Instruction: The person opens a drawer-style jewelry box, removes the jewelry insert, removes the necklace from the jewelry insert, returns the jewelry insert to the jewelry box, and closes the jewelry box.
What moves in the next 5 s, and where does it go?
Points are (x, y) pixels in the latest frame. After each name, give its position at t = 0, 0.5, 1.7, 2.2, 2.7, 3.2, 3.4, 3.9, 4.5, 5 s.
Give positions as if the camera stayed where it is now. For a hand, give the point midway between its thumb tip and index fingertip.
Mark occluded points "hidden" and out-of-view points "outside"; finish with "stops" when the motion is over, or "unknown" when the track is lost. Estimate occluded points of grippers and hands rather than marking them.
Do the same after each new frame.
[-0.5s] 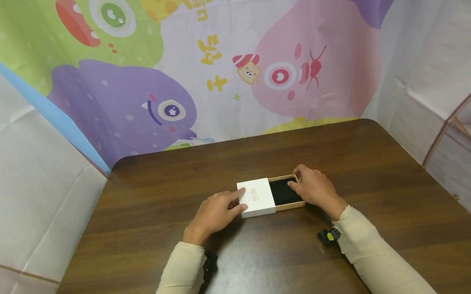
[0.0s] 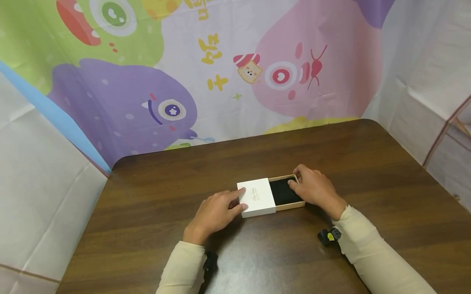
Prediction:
right hand: (286, 176) (286, 176) (282, 176) (280, 177) (278, 178) (277, 179) (276, 179) stops

